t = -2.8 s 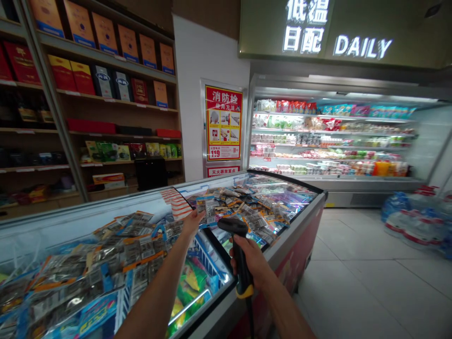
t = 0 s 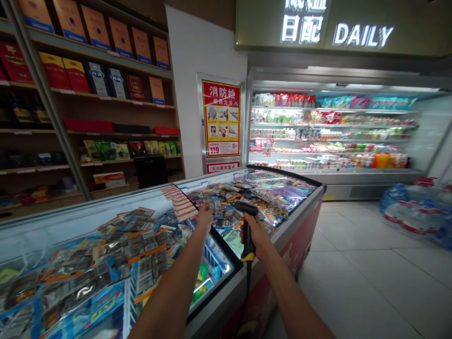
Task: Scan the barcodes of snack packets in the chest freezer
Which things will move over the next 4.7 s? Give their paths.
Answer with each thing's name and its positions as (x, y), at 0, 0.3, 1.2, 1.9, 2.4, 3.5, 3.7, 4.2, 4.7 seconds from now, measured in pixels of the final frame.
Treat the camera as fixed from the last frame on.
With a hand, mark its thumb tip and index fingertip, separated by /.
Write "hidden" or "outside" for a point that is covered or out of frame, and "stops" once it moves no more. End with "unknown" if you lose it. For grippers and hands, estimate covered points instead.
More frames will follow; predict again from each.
black and yellow barcode scanner: (247, 228) (239, 231) (216, 241) (212, 243) (227, 237) (248, 234) (240, 233) stops
orange-edged snack packet: hidden hidden (162, 229) (172, 215) (190, 203) hidden hidden hidden hidden
orange-edged snack packet: hidden hidden hidden hidden hidden hidden (169, 241) (174, 237) (193, 217)
right hand: (243, 213)/(242, 221) (236, 217)/(235, 225) (212, 226)/(211, 234) (207, 225)/(205, 234) (224, 220)/(221, 228) (246, 218)/(244, 225) (237, 219)/(235, 226) (233, 218)/(233, 225) (236, 215)/(231, 223)

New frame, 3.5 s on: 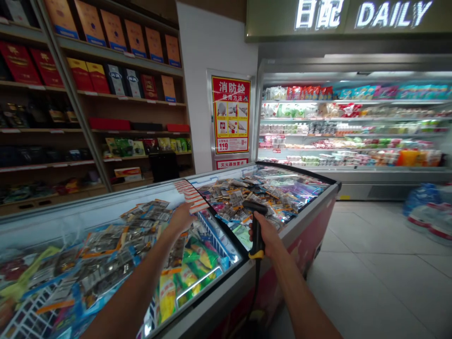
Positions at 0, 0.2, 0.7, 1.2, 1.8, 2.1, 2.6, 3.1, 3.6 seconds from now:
black and yellow barcode scanner: (256, 226) (248, 225) (246, 225) (245, 224) (255, 222) (267, 218) (283, 221) (261, 223) (247, 225)
orange-edged snack packet: hidden (181, 229) (186, 226) (203, 209) (223, 203) (231, 196) (237, 194) hidden hidden
orange-edged snack packet: hidden hidden hidden hidden hidden hidden hidden (191, 218) (199, 209)
left hand: (196, 216)/(196, 204) (187, 237)/(188, 225) (191, 236)/(185, 217) (203, 220)/(196, 198) (223, 213)/(215, 194) (228, 206)/(218, 191) (243, 199)/(246, 196) (199, 211)/(188, 205) (202, 214)/(191, 197)
right hand: (254, 211)/(252, 218) (246, 211)/(244, 218) (242, 210)/(241, 217) (244, 208)/(240, 215) (255, 206)/(249, 213) (267, 204)/(262, 212) (282, 208)/(278, 213) (260, 208)/(257, 216) (246, 209)/(242, 217)

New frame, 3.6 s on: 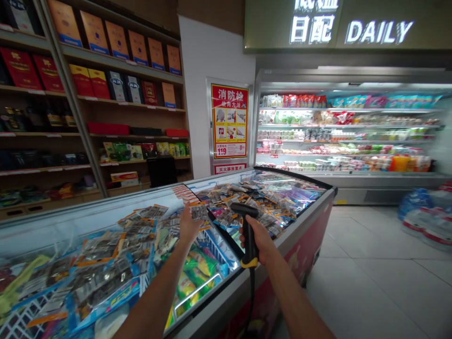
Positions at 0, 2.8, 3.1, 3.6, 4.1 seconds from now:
black and yellow barcode scanner: (248, 231) (240, 227) (239, 226) (237, 225) (244, 227)
left hand: (202, 220)/(191, 203) (134, 250)/(124, 239) (157, 226)/(145, 223) (114, 242)/(95, 246) (128, 239)/(115, 234)
right hand: (246, 215)/(242, 223) (238, 213)/(237, 220) (236, 212)/(235, 219) (235, 211)/(235, 219) (242, 212)/(240, 220)

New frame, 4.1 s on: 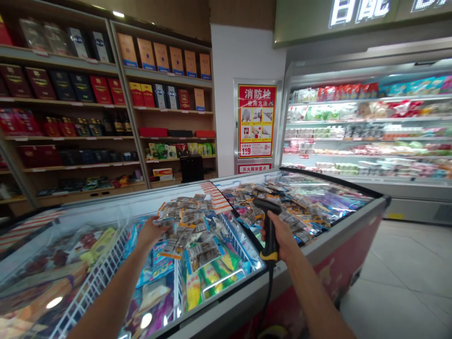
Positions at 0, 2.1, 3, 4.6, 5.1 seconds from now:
black and yellow barcode scanner: (269, 226) (279, 225) (281, 228) (287, 228) (319, 226)
orange-edged snack packet: hidden (245, 204) (229, 204) (229, 195) (247, 191)
left hand: (167, 223)/(157, 218) (242, 203)/(244, 198) (227, 206)/(228, 202) (229, 196)/(228, 192) unknown
right hand: (267, 211)/(265, 219) (278, 208)/(272, 216) (274, 216)/(272, 222) (279, 218)/(281, 226) (312, 213)/(310, 219)

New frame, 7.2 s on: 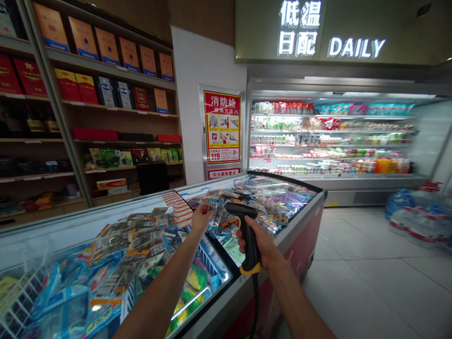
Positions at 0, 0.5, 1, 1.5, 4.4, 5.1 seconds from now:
black and yellow barcode scanner: (246, 234) (274, 226) (266, 229) (233, 235) (257, 233) (231, 238)
orange-edged snack packet: (216, 214) (224, 197) (217, 197) hidden hidden hidden
orange-edged snack packet: hidden hidden hidden (157, 244) (212, 203) hidden
left hand: (214, 211)/(212, 208) (227, 199)/(226, 193) (211, 209)/(211, 202) (159, 238)/(156, 232) (212, 210)/(213, 200) (154, 266)/(157, 258)
right hand: (245, 216)/(238, 223) (273, 213)/(269, 220) (265, 216)/(261, 222) (229, 221)/(227, 227) (253, 218)/(251, 226) (226, 224)/(226, 231)

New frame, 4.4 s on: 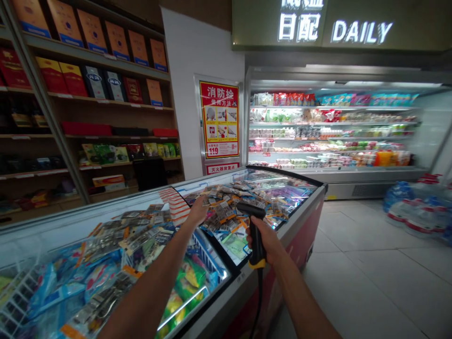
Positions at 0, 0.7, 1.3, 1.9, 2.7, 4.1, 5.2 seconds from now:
black and yellow barcode scanner: (255, 231) (228, 237) (234, 236) (236, 233) (259, 223) (224, 228) (243, 222)
orange-edged snack packet: hidden (155, 255) (186, 238) (197, 212) (219, 194) hidden hidden
orange-edged snack packet: hidden hidden hidden hidden hidden (154, 208) (187, 207)
left hand: (209, 206)/(210, 196) (148, 266)/(151, 257) (190, 236)/(182, 232) (197, 213)/(195, 207) (219, 201)/(221, 193) (158, 214)/(150, 205) (193, 213)/(185, 202)
right hand: (251, 216)/(249, 223) (223, 222)/(222, 230) (229, 221)/(227, 228) (235, 214)/(229, 223) (257, 208)/(253, 215) (221, 213)/(219, 221) (241, 205)/(237, 213)

